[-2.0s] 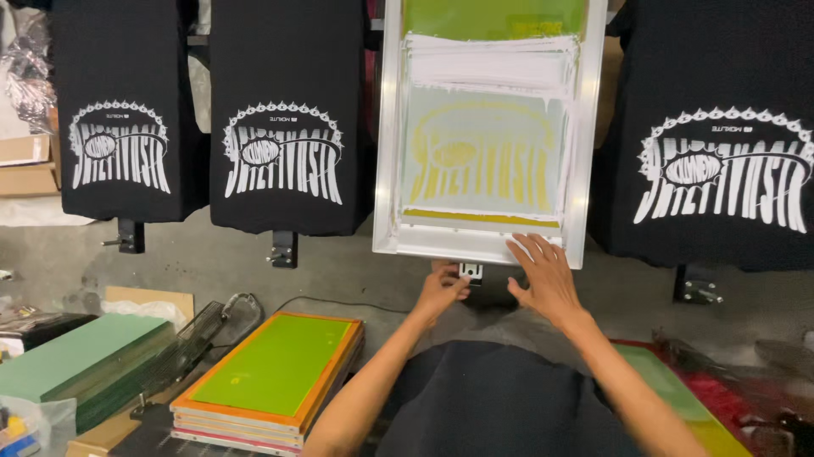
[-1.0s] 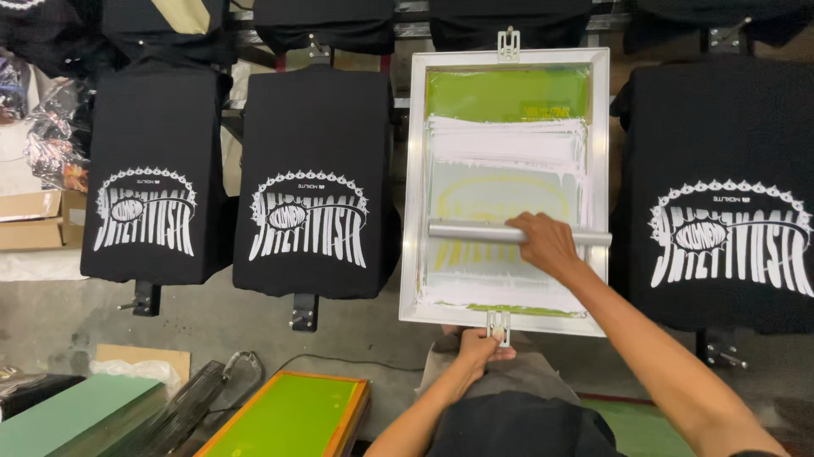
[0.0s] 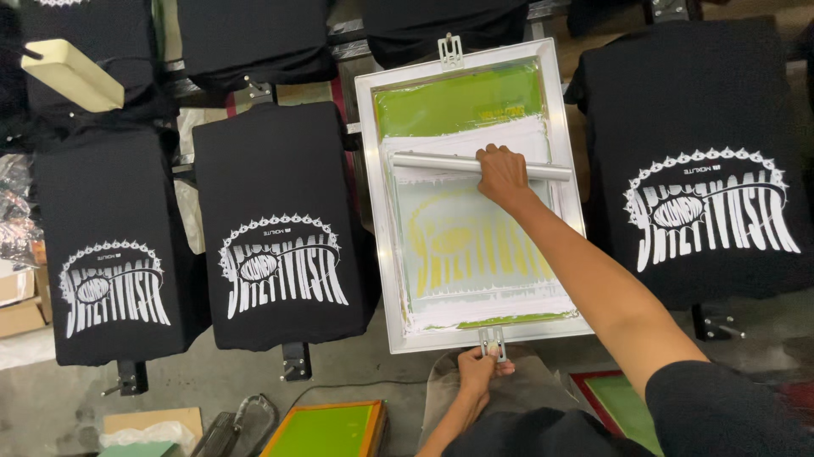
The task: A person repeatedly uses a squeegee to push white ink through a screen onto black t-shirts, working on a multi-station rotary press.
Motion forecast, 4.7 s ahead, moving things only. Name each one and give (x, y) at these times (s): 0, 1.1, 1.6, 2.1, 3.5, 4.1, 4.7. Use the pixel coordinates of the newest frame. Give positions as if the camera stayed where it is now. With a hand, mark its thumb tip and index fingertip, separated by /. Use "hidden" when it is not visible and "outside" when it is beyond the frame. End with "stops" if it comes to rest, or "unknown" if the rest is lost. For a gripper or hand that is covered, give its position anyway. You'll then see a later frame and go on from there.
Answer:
metal squeegee with yellow blade: (481, 166) (489, 272) (467, 152) (482, 276) (497, 318) (497, 322) (492, 309)
left hand: (497, 348)/(502, 352) (498, 349)/(503, 353) (496, 353)/(504, 361) (490, 346)/(496, 352) (506, 351)/(509, 353) (499, 352)/(497, 355) (426, 336)/(427, 306)
right hand: (496, 177)/(487, 171) (502, 279)/(485, 262) (481, 161)/(463, 153) (494, 289)/(476, 274) (506, 330)/(491, 314) (504, 334)/(496, 318) (557, 313)/(547, 303)

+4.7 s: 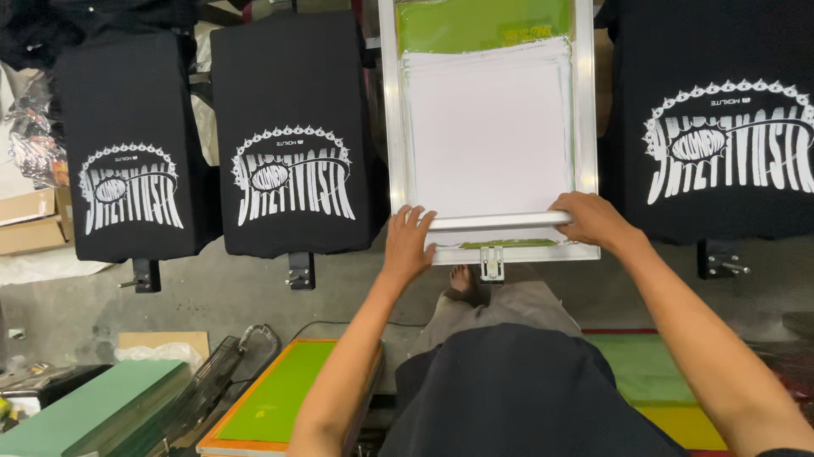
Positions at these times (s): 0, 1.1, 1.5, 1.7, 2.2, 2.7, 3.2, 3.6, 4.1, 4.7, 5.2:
metal squeegee with yellow blade: (497, 222) (495, 253) (498, 233) (497, 184) (497, 105) (498, 244) (496, 252) (495, 187) (492, 140) (493, 185) (490, 151)
left hand: (430, 245)/(434, 215) (433, 261)/(439, 246) (441, 252)/(446, 229) (438, 200)/(445, 181) (428, 135)/(433, 113) (437, 254)/(442, 236) (439, 266)/(443, 242) (438, 211)/(444, 183) (430, 161)/(435, 143) (437, 193)/(442, 172) (430, 163)/(438, 142)
right hand: (561, 229)/(552, 220) (566, 269)/(555, 246) (564, 250)/(551, 218) (561, 192)/(549, 166) (561, 109)/(548, 92) (562, 261)/(552, 233) (562, 270)/(550, 237) (558, 197)/(544, 168) (559, 154)/(544, 124) (555, 199)/(541, 165) (557, 169)/(543, 135)

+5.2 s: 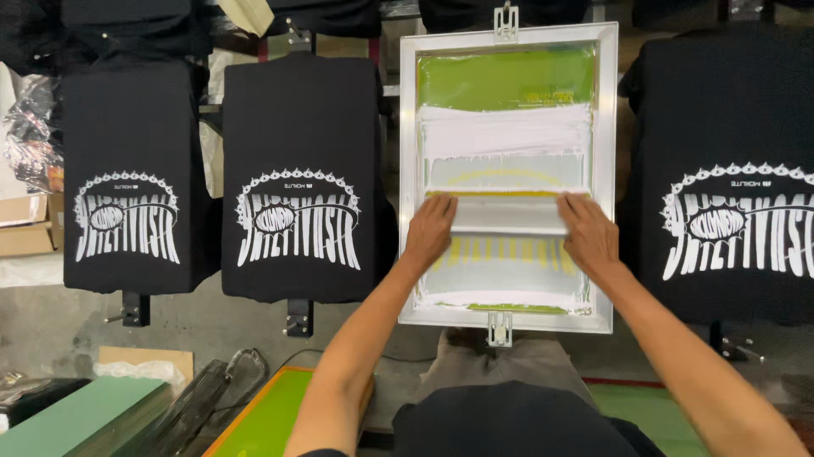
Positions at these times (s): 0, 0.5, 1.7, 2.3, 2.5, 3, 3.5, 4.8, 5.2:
metal squeegee with yellow blade: (506, 213) (502, 284) (504, 290) (514, 187) (506, 261) (502, 276) (511, 179) (498, 307) (499, 309)
left hand: (443, 220)/(454, 201) (443, 285)/(454, 265) (444, 294)/(457, 267) (441, 190)/(458, 173) (438, 267)/(452, 253) (441, 280)/(455, 253) (439, 184)/(456, 170) (436, 326)/(451, 289) (437, 325)/(452, 291)
right hand: (573, 237)/(561, 203) (561, 305)/(551, 267) (561, 310)/(552, 275) (582, 209)/(558, 182) (572, 294)/(556, 260) (560, 300)/(550, 261) (581, 202)/(559, 172) (562, 337)/(548, 294) (560, 338)/(547, 296)

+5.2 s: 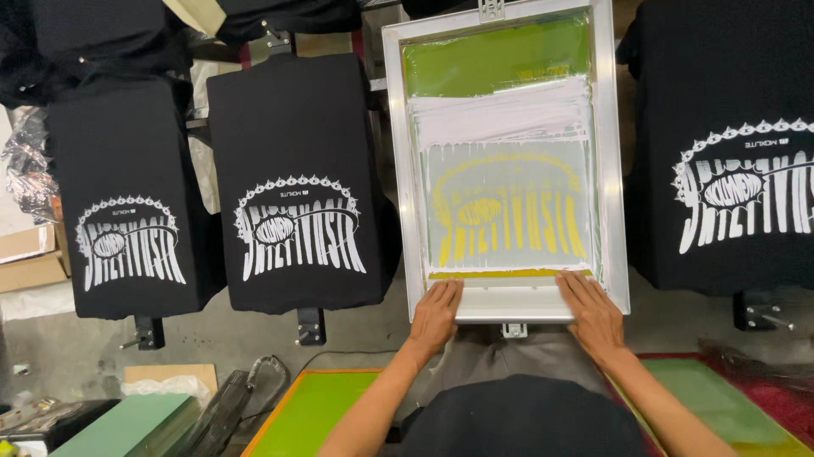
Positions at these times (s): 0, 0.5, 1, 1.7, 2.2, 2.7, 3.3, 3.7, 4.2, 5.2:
metal squeegee with yellow blade: (511, 296) (508, 183) (514, 277) (511, 195) (512, 233) (517, 312) stops
left hand: (450, 319)/(461, 284) (445, 207)/(457, 170) (449, 288)/(461, 266) (448, 220)/(460, 183) (442, 250)/(452, 232) (450, 344)/(461, 313) (405, 299)/(405, 292) (401, 277)/(399, 276) (405, 279)/(404, 277) (403, 278)/(413, 288)
right hand: (576, 320)/(559, 279) (569, 204)/(557, 164) (585, 302)/(566, 266) (572, 214)/(559, 174) (588, 247)/(563, 221) (595, 339)/(573, 307) (659, 287)/(646, 282) (667, 244)/(647, 241) (658, 247)/(646, 242) (638, 252)/(628, 263)

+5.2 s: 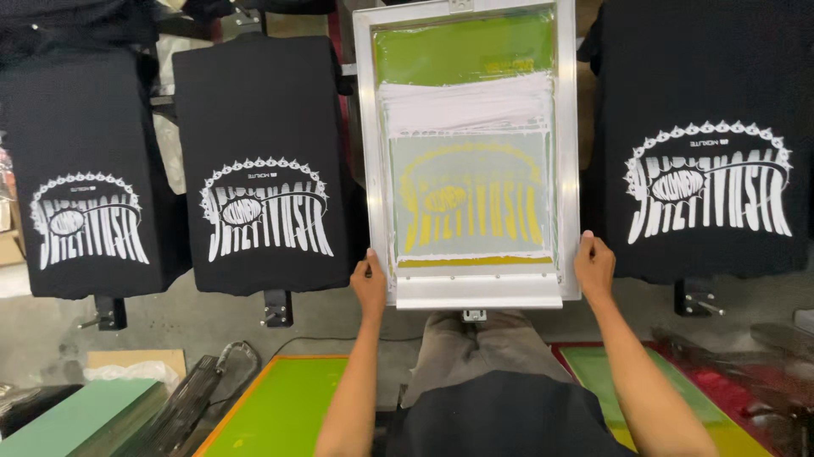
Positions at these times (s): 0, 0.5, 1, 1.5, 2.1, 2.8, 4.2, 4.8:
aluminium-framed printing screen: (468, 152) (474, 154) (434, 182) (309, 192) (280, 176) (293, 161) (264, 177) (255, 176)
left hand: (370, 257)/(381, 267) (370, 260)/(379, 272) (309, 292)/(323, 302) (177, 303)/(190, 313) (161, 279)/(176, 289) (162, 269)/(179, 277) (109, 295)/(107, 284) (365, 348)/(374, 343)
right hand: (590, 235)/(581, 246) (592, 239)/(585, 256) (542, 273)/(535, 290) (380, 282)/(382, 293) (350, 260)/(355, 272) (351, 248)/(355, 260) (356, 318)/(363, 313) (423, 376)/(431, 350)

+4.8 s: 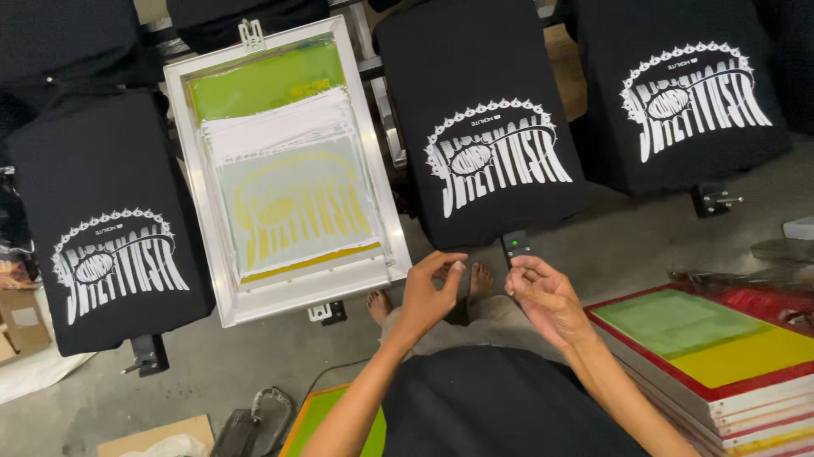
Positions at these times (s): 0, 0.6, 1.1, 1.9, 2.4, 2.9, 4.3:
left hand: (460, 265)/(468, 257) (533, 267)/(542, 260) (509, 236)/(542, 226) (488, 269)/(488, 265) (481, 239)/(488, 247) (479, 221)/(481, 228) (494, 240)/(495, 237)
right hand: (516, 285)/(515, 262) (570, 267)/(565, 251) (595, 223)/(606, 262) (613, 190)/(611, 180) (539, 228)/(534, 235) (548, 212)/(539, 215) (570, 218)/(565, 217)

